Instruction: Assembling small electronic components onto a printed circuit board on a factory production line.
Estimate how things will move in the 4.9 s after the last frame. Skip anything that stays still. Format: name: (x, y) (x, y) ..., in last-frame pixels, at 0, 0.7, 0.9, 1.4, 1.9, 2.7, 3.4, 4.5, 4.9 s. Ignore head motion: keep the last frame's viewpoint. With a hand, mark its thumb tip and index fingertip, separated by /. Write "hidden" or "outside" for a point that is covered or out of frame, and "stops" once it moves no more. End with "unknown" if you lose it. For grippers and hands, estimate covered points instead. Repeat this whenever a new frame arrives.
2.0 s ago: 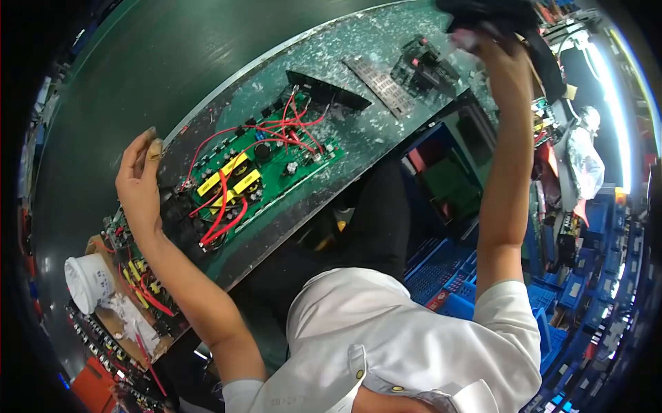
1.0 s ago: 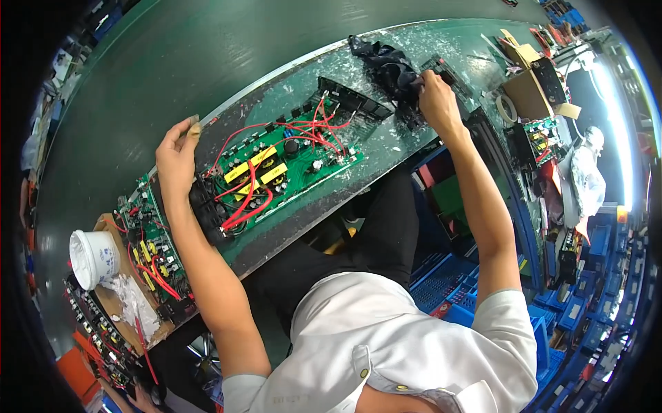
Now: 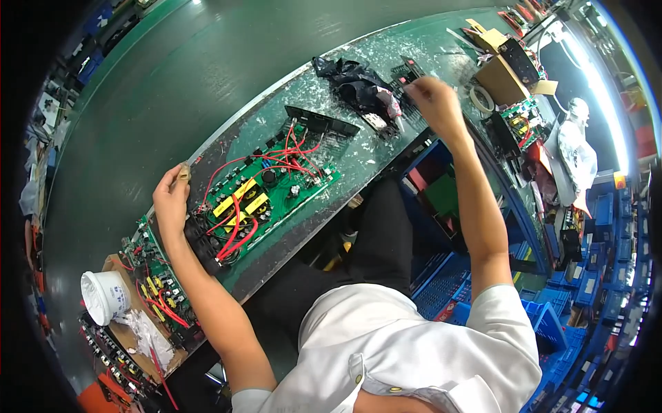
flat dark slotted jig plate: (375, 122) (380, 125) (374, 123) (374, 112) (207, 110) (235, 153) (237, 160) (213, 188) (213, 194)
left hand: (183, 172)/(183, 165) (185, 165)/(180, 159) (197, 170)/(190, 164) (222, 165)/(222, 160) (269, 203)/(259, 177) (270, 208)/(253, 178) (269, 204)/(253, 179) (269, 199)/(258, 181) (266, 198)/(258, 187)
right hand: (408, 90)/(412, 88) (369, 117)/(384, 100) (368, 121)/(381, 92) (364, 95)/(364, 92) (232, 113)/(220, 101) (253, 149)/(245, 146) (262, 145)/(246, 148) (259, 159)/(241, 160) (255, 171)/(236, 170)

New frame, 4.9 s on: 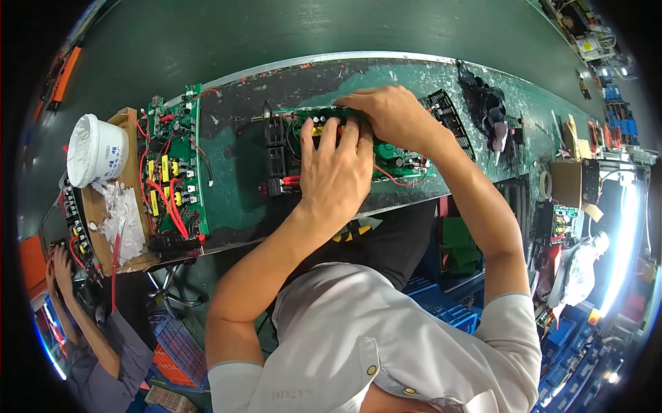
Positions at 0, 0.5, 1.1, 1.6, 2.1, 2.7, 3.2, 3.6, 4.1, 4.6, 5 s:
green circuit board with red wires and black end panels: (350, 148) (360, 147) (360, 147) (360, 147) (363, 151) (364, 144) (363, 143) (363, 154) (361, 146) (361, 149) (360, 138)
flat dark slotted jig plate: (326, 112) (387, 56) (367, 187) (353, 193) (352, 165) (354, 154) (356, 151) (356, 158) stops
left hand: (365, 150)/(361, 134) (363, 188)/(371, 152) (341, 242)/(348, 218) (329, 209)/(329, 199) (329, 175)/(320, 157) (334, 175)/(326, 155) (335, 173)/(318, 151) (355, 208)/(348, 181) (335, 175)/(324, 157) (331, 173)/(321, 159) (328, 174)/(318, 158)
right hand: (361, 116)/(341, 102) (420, 90)/(411, 64) (410, 201)/(407, 191) (388, 202)/(397, 190) (382, 172)/(394, 160) (382, 171)/(382, 154) (380, 168)/(376, 141) (379, 173)/(382, 154) (381, 173)/(381, 156) (382, 170)/(381, 155) (379, 164)/(383, 151)

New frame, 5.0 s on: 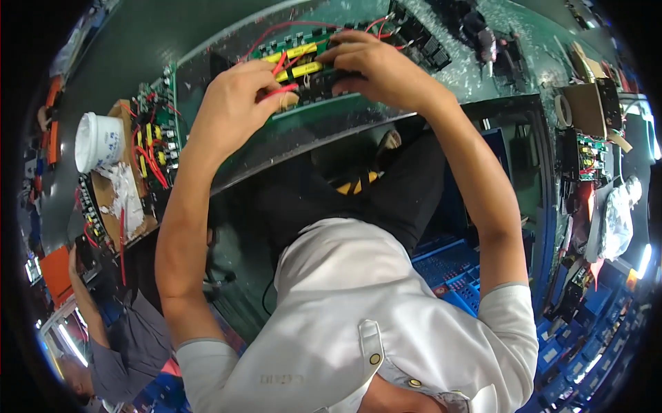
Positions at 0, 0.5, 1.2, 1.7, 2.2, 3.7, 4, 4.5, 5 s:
green circuit board with red wires and black end panels: (310, 64) (299, 70) (308, 64) (313, 64) (312, 63) (317, 69) (300, 59) outside (54, 211)
flat dark slotted jig plate: (321, 89) (399, 56) (326, 90) (330, 92) (322, 91) (453, 45) stops
left hand: (284, 104)/(272, 92) (323, 227)/(325, 215) (290, 109)/(279, 89) (294, 105)/(282, 90) (289, 104)/(277, 92) (257, 95)/(230, 46) (231, 84)/(207, 32) (104, 83)/(82, 77) (64, 251)/(62, 257)
right hand: (339, 85)/(339, 71) (415, 72)/(416, 50) (348, 90)/(358, 75) (353, 89)/(357, 76) (343, 84)/(348, 69) (470, 56)/(470, 41) (464, 47)/(462, 38) (456, 49)/(459, 35) (451, 49)/(454, 37)

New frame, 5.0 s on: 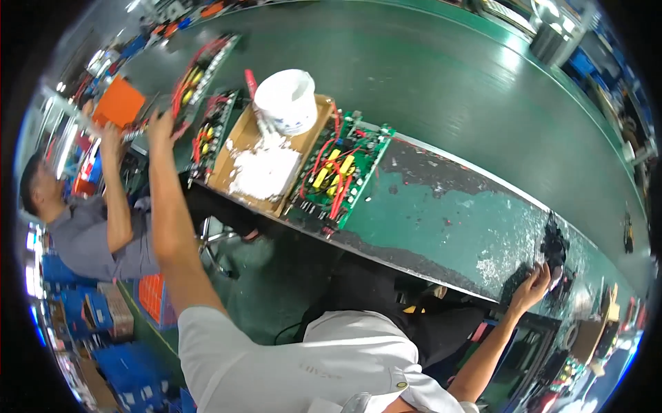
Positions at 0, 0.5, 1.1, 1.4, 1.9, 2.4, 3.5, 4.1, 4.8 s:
green circuit board with yellow transformers and red wires: (339, 170) (339, 170) (339, 170) (339, 170) (339, 170) (339, 170) (481, 232) (488, 238) (488, 238)
left hand: (173, 107)/(163, 105) (218, 106)/(222, 102) (485, 179)/(495, 166) (486, 196)/(491, 184) (499, 226)/(513, 215) (282, 191)/(256, 166) (427, 203)/(444, 178) (417, 162)/(417, 147) (513, 29)/(521, 33)
right hand: (538, 270)/(545, 263) (529, 263)/(538, 258) (528, 267)/(534, 262) (517, 289)/(524, 284) (527, 285)/(529, 281) (522, 275)/(525, 274) (525, 285)/(525, 281) (550, 310)/(552, 304) (412, 261)/(381, 245)

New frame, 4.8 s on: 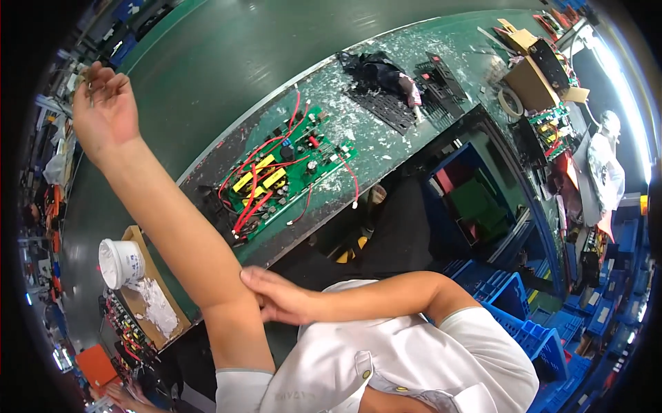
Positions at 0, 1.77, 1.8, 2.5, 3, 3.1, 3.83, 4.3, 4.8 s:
black vented end panel with red switch: (437, 86) (384, 101) (370, 108) (367, 114) (344, 111) (342, 111) (331, 101) (328, 102) (314, 106)
left hand: (83, 84)/(91, 70) (323, 128)/(317, 106) (321, 121)/(317, 100) (280, 121)/(275, 101) (302, 115)/(303, 101) (302, 117)/(298, 101) (310, 108)/(308, 101) (305, 110)/(306, 100) (293, 115)/(293, 107)
right hand: (244, 274)/(227, 285) (418, 121)/(409, 118) (405, 132)/(396, 129) (380, 108)/(358, 98) (348, 106)/(335, 101) (347, 106)/(332, 103) (323, 104)/(321, 96) (320, 110)/(325, 85) (308, 112)/(314, 90)

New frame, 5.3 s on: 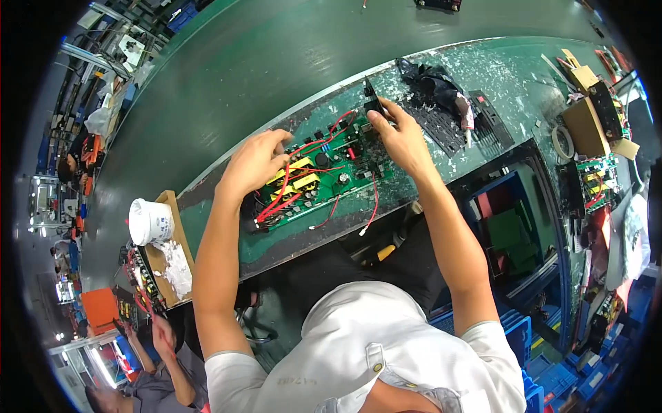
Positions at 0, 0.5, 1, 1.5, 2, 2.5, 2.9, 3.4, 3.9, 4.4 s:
black vented end panel with red switch: (375, 105) (375, 104) (370, 106) (370, 105) (361, 93) (374, 99) stops
left hand: (285, 155)/(285, 139) (335, 116)/(340, 103) (349, 129)/(356, 122) (354, 127)/(355, 122) (348, 115)/(346, 101) (307, 171)/(314, 154) (296, 164)/(306, 151) (274, 174)/(281, 159) (378, 171)/(387, 128) (394, 169)/(396, 144)
right hand: (369, 115)/(378, 99) (370, 111)/(376, 98) (368, 111)/(371, 99) (364, 112)/(370, 94) (355, 101)/(367, 80) (378, 207)/(368, 204) (344, 168)/(330, 158) (335, 177)/(329, 170) (381, 161)/(377, 153) (392, 159)/(398, 152)

